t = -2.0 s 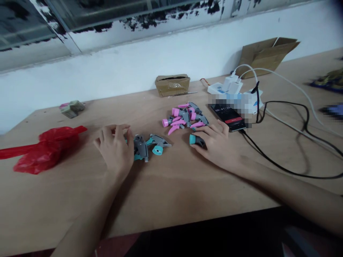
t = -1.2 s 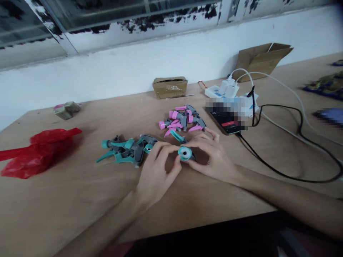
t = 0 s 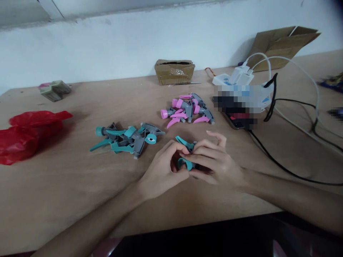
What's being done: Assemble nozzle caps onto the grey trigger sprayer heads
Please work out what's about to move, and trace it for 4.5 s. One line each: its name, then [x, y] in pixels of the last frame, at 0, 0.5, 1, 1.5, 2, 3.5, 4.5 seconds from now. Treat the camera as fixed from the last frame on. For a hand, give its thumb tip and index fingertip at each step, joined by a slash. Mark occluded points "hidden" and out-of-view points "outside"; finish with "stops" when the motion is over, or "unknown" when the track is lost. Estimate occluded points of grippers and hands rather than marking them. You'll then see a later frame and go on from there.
teal and grey trigger sprayer head: [185, 156] [188, 156] [188, 154] [193, 153] [188, 156] [190, 146] [189, 150]
left hand: [188, 168]/[190, 158] [191, 164]/[191, 156] [189, 160]/[193, 154] [194, 159]/[196, 158] [182, 160]/[188, 159] [182, 156]/[188, 153] [187, 161]/[186, 160]
right hand: [188, 171]/[183, 159] [191, 168]/[183, 159] [188, 166]/[187, 158] [194, 159]/[192, 160] [188, 164]/[185, 161] [189, 158]/[188, 150] [189, 162]/[188, 156]

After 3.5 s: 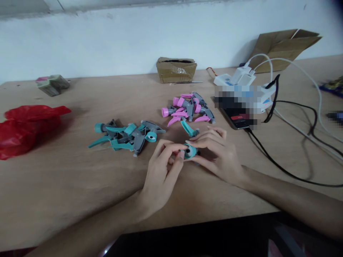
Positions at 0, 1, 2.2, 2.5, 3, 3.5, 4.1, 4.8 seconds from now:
teal and grey trigger sprayer head: [190, 145] [190, 149] [192, 151] [191, 153] [190, 154] [192, 153] [190, 150] [142, 126]
left hand: [182, 155]/[188, 151] [187, 160]/[187, 158] [189, 162]/[196, 159] [187, 158]/[185, 153] [185, 165]/[182, 159] [181, 164]/[186, 160] [184, 159]/[184, 163] [111, 158]/[89, 128]
right hand: [190, 157]/[189, 149] [189, 161]/[188, 155] [190, 168]/[192, 153] [188, 172]/[190, 154] [189, 168]/[190, 155] [189, 164]/[188, 156] [188, 162]/[186, 152] [142, 155]/[139, 120]

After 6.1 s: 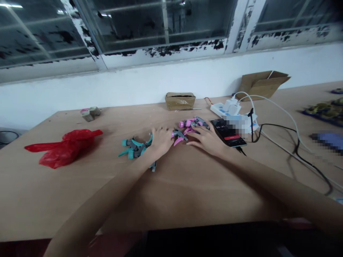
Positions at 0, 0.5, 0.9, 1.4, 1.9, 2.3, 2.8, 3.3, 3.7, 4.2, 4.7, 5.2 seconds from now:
pink and grey trigger sprayer head: [181, 136] [196, 155] [199, 163] [198, 170] [197, 168] [197, 167] [202, 157] [201, 163] [202, 164] [201, 164] [199, 162] [193, 157]
small white round washer: hidden hidden hidden hidden hidden hidden [181, 152] [192, 162] [193, 163] [193, 164] hidden hidden
left hand: [174, 137]/[174, 132] [193, 153]/[190, 148] [194, 165]/[194, 160] [190, 171]/[191, 168] [187, 170]/[191, 165] [187, 165]/[188, 165] [178, 156]/[180, 159] [187, 161]/[187, 165] [188, 165]/[190, 164] [188, 167]/[191, 164] [188, 164]/[189, 167] [182, 160]/[182, 160]
right hand: [189, 143]/[187, 134] [189, 162]/[187, 144] [196, 164]/[193, 160] [196, 168]/[191, 165] [196, 167]/[190, 162] [197, 165]/[191, 161] [196, 160]/[196, 155] [194, 167]/[193, 160] [194, 168]/[193, 160] [194, 168]/[192, 160] [194, 163]/[191, 158] [188, 182]/[187, 145]

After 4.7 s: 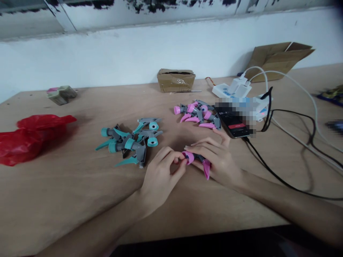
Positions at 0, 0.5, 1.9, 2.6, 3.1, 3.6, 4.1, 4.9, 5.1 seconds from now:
pink and grey trigger sprayer head: [198, 159] [190, 152] [186, 146] stops
pink and grey trigger sprayer head: [212, 121] [212, 121] [190, 156] [194, 158] [188, 165] [185, 163] [184, 148] [188, 147] [188, 148]
left hand: [183, 161]/[184, 164] [176, 156]/[175, 155] [190, 167]/[185, 155] [182, 162]/[186, 154] [183, 166]/[186, 160] [178, 168]/[181, 159] [178, 161]/[181, 150] [179, 156]/[184, 157] [176, 153]/[180, 154]
right hand: [191, 159]/[187, 153] [183, 183]/[182, 137] [197, 142]/[190, 135] [192, 167]/[189, 151] [194, 171]/[187, 162] [192, 169]/[184, 163] [192, 160]/[183, 153] [190, 154]/[182, 144] [190, 153]/[183, 143]

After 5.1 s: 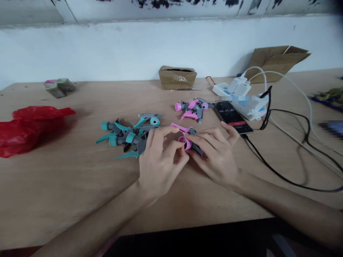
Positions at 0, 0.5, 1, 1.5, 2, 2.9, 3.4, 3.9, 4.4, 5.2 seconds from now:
pink and grey trigger sprayer head: [189, 142] [195, 140] [195, 145] [194, 148] [192, 149] [194, 147] [195, 145] [196, 144] [195, 146] [201, 133]
small white round washer: hidden [186, 140] [188, 145] [190, 149] [189, 150] [191, 148] [194, 146] [194, 145] [196, 140] [198, 132]
left hand: [177, 146]/[182, 147] [179, 141]/[183, 143] [181, 148]/[183, 146] [186, 151]/[188, 148] [186, 152]/[186, 151] [187, 153]/[191, 150] [188, 155]/[192, 148] [189, 157]/[192, 149] [186, 152]/[189, 150] [172, 143]/[178, 141]
right hand: [191, 147]/[185, 136] [192, 146]/[189, 135] [191, 150]/[187, 141] [194, 152]/[189, 145] [193, 153]/[189, 146] [194, 152]/[190, 146] [196, 147]/[194, 141] [196, 147]/[194, 142] [195, 150]/[190, 146] [197, 142]/[197, 129]

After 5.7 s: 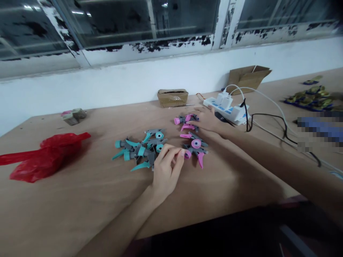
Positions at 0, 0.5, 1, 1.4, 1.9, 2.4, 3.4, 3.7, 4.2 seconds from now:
pink and grey trigger sprayer head: [193, 126] [209, 146] [207, 177] [201, 168] [198, 163] [203, 174] [204, 172] [201, 169] [202, 164]
small white round washer: hidden [201, 136] [206, 167] [201, 161] [196, 155] hidden hidden hidden [189, 154]
left hand: [182, 153]/[187, 153] [189, 160]/[191, 159] [200, 171]/[199, 175] [192, 159]/[194, 158] [189, 157]/[192, 156] [198, 172]/[197, 161] [194, 171]/[195, 161] [189, 166]/[190, 161] [184, 153]/[180, 153]
right hand: [187, 122]/[189, 116] [205, 146]/[196, 138] [207, 176]/[202, 166] [197, 166]/[197, 160] [196, 163]/[194, 154] [200, 173]/[194, 165] [199, 171]/[191, 163] [196, 167]/[192, 160] [196, 167]/[195, 153]

